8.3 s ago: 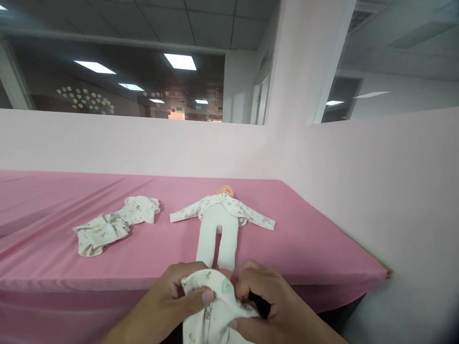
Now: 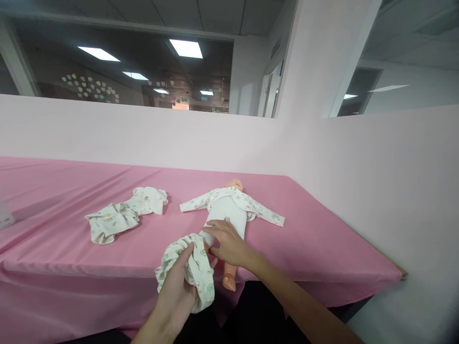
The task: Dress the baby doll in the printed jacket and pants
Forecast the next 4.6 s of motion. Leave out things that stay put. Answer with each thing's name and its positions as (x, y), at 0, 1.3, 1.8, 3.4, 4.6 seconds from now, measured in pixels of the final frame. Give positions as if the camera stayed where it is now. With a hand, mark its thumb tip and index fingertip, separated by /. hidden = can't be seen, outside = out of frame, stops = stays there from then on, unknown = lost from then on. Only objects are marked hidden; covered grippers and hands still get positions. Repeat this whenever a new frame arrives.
white printed baby pants: (189, 268) (192, 266) (198, 270) (203, 254) (233, 238)
left hand: (198, 244)/(201, 239) (200, 244)/(210, 244) (204, 244)/(209, 239) unknown

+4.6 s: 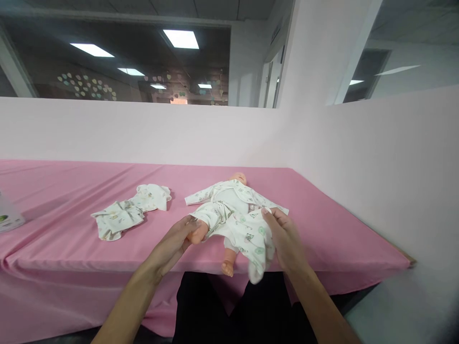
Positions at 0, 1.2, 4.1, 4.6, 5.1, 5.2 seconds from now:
white printed baby pants: (238, 231) (238, 243) (247, 250) (239, 251) (251, 250) (249, 252)
left hand: (202, 219)/(202, 228) (249, 214)/(238, 214) unknown
right hand: (264, 210)/(263, 223) (252, 218)/(248, 216) (287, 271)/(270, 251) (250, 259)/(242, 251) (268, 236)/(258, 229) (261, 236)/(249, 231)

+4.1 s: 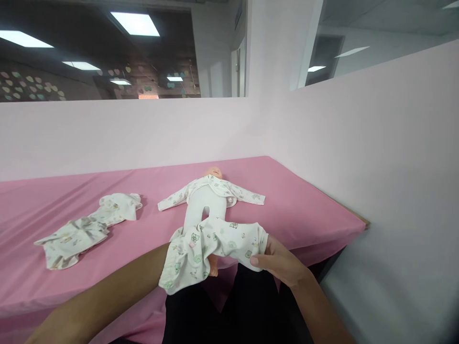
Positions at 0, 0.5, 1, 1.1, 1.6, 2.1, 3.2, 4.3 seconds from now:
white printed baby pants: (212, 248) (205, 250) (220, 246) (218, 249) (203, 271) (200, 290) (221, 265) (207, 250)
right hand: (250, 262)/(236, 244) (215, 257)/(210, 249) (237, 228)/(229, 222) (229, 230)/(220, 226) (206, 259)/(204, 265) (199, 276)/(203, 290) (230, 236)/(228, 231) (220, 243)/(227, 252)

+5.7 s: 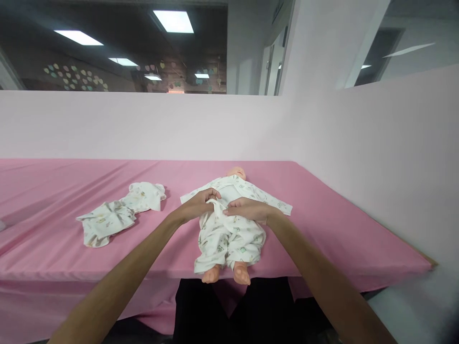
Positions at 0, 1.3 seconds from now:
white printed baby pants: (229, 237) (231, 224)
left hand: (217, 208)/(221, 201) (212, 193)/(204, 201)
right hand: (224, 214)/(229, 218) (254, 196)/(262, 205)

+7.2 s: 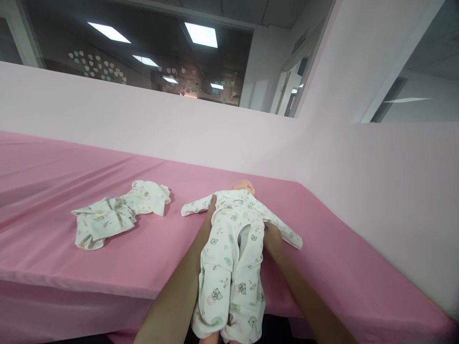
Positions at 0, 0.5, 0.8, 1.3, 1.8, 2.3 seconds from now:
white printed baby pants: (233, 263) (242, 265) (247, 267) (246, 276) stops
baby doll: (235, 229) (243, 230) (247, 233) stops
white printed baby jacket: (237, 200) (243, 201) (249, 203) (248, 206) (244, 214) (244, 218)
left hand: (229, 199)/(232, 197) (226, 195)/(240, 206) (230, 198)/(234, 207) (222, 198)/(225, 201) (211, 222)/(215, 222) (210, 234)/(211, 236)
right hand: (260, 225)/(259, 231) (266, 219)/(267, 216) (285, 213)/(282, 218) (273, 213)/(266, 218) (268, 235)/(269, 238) (272, 249)/(269, 249)

